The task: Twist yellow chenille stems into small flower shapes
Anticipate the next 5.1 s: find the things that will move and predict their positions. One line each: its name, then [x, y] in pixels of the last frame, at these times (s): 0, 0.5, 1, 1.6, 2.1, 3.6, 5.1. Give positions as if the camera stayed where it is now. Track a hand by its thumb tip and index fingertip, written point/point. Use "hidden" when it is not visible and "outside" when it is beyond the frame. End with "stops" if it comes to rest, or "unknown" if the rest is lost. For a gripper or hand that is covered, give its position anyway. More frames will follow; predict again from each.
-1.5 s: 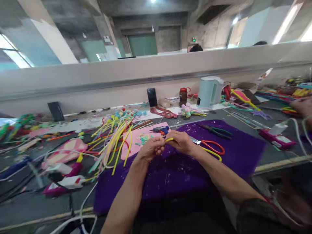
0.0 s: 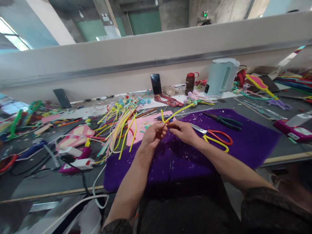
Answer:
yellow chenille stem: [175, 113] [194, 137] [195, 133] [184, 114] [181, 113] [177, 123] [191, 119]
left hand: [165, 125]/[164, 125] [169, 131]/[168, 132] [171, 131]/[169, 133] [164, 121]/[171, 127] [170, 130]/[171, 132] [173, 131]/[174, 130] [173, 132]/[171, 134]
right hand: [171, 130]/[168, 128] [174, 130]/[169, 128] [175, 132]/[171, 132] [174, 128]/[173, 130] [174, 129]/[176, 131] [176, 128]/[176, 129] [174, 130]/[172, 131]

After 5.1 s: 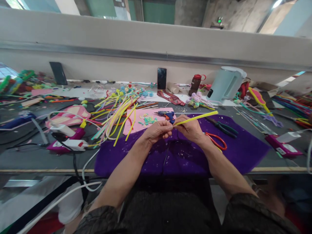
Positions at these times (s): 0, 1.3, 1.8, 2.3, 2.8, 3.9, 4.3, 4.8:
yellow chenille stem: [194, 118] [187, 112] [186, 113] [187, 112] [178, 106] [192, 115] [191, 112] [194, 122]
left hand: [173, 128]/[171, 130] [173, 130]/[173, 128] [173, 128]/[171, 128] [173, 128]/[172, 128] [170, 125]/[168, 126] [174, 127]/[174, 126] [172, 123]/[171, 123] [170, 126]/[168, 129]
right hand: [176, 126]/[173, 126] [176, 124]/[175, 127] [174, 126]/[173, 127] [174, 124]/[174, 126] [177, 126]/[173, 120] [177, 122]/[177, 125] [178, 123]/[175, 117] [175, 127]/[173, 119]

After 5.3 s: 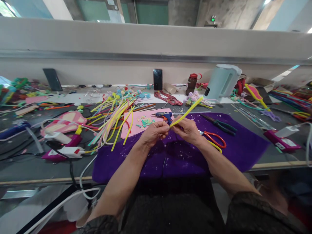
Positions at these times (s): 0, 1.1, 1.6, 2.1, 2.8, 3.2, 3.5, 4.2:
yellow chenille stem: [186, 114] [176, 110] [181, 118] [184, 121] [179, 111] [192, 124] [186, 113] [180, 114]
left hand: [170, 128]/[168, 130] [169, 127]/[169, 127] [169, 128]/[167, 130] [171, 130]/[172, 131] [165, 122]/[166, 123] [169, 129]/[168, 131] [170, 130]/[169, 131] [166, 121]/[170, 126]

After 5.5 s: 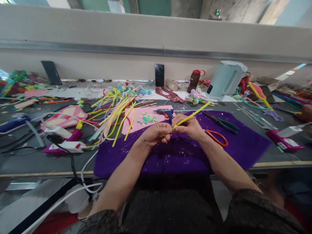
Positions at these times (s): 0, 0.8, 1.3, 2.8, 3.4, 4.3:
yellow chenille stem: [190, 116] [187, 112] [186, 112] [184, 114] [185, 113] [187, 112]
left hand: [172, 130]/[170, 133] [171, 121]/[171, 123] [172, 126]/[170, 128] [167, 123]/[168, 120] [167, 119]/[169, 124] [170, 122]/[169, 119]
right hand: [176, 130]/[174, 127] [174, 120]/[174, 121] [175, 120]/[175, 121] [176, 117]/[177, 121] [176, 118]/[177, 120] [175, 118]/[174, 120]

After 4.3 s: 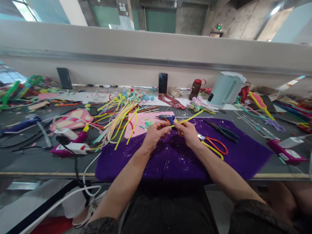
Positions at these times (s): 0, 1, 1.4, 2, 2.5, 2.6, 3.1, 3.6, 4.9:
yellow chenille stem: [188, 119] [156, 114] [153, 114] [152, 117] [152, 116] [152, 116] [153, 116] [154, 117] [157, 116]
right hand: [176, 125]/[176, 127] [172, 130]/[171, 130] [170, 132]/[170, 128] [172, 132]/[170, 129] [172, 131]/[170, 130] [172, 131]/[170, 130] [171, 131]/[168, 131] [177, 125]/[172, 127] [170, 133]/[171, 135]

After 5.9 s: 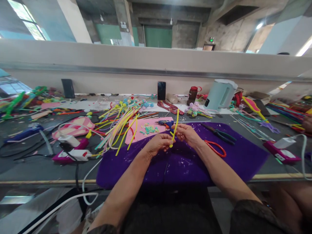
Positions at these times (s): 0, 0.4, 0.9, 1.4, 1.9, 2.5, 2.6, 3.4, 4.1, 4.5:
yellow chenille stem: [175, 129] [184, 123] [186, 127] [181, 123] [179, 124] [176, 121] [178, 122] [184, 128] [183, 127] [181, 126]
left hand: [173, 143]/[173, 142] [172, 136]/[171, 139] [171, 138]/[170, 141] [172, 138]/[170, 140] [169, 136]/[169, 137] [170, 134]/[169, 135] [170, 134]/[169, 135] [171, 137]/[170, 141] stops
right hand: [177, 129]/[174, 129] [174, 133]/[172, 131] [174, 137]/[170, 136] [173, 136]/[173, 137] [171, 133]/[174, 138] [171, 135]/[171, 134] [171, 135]/[170, 133] [173, 137]/[173, 135] stops

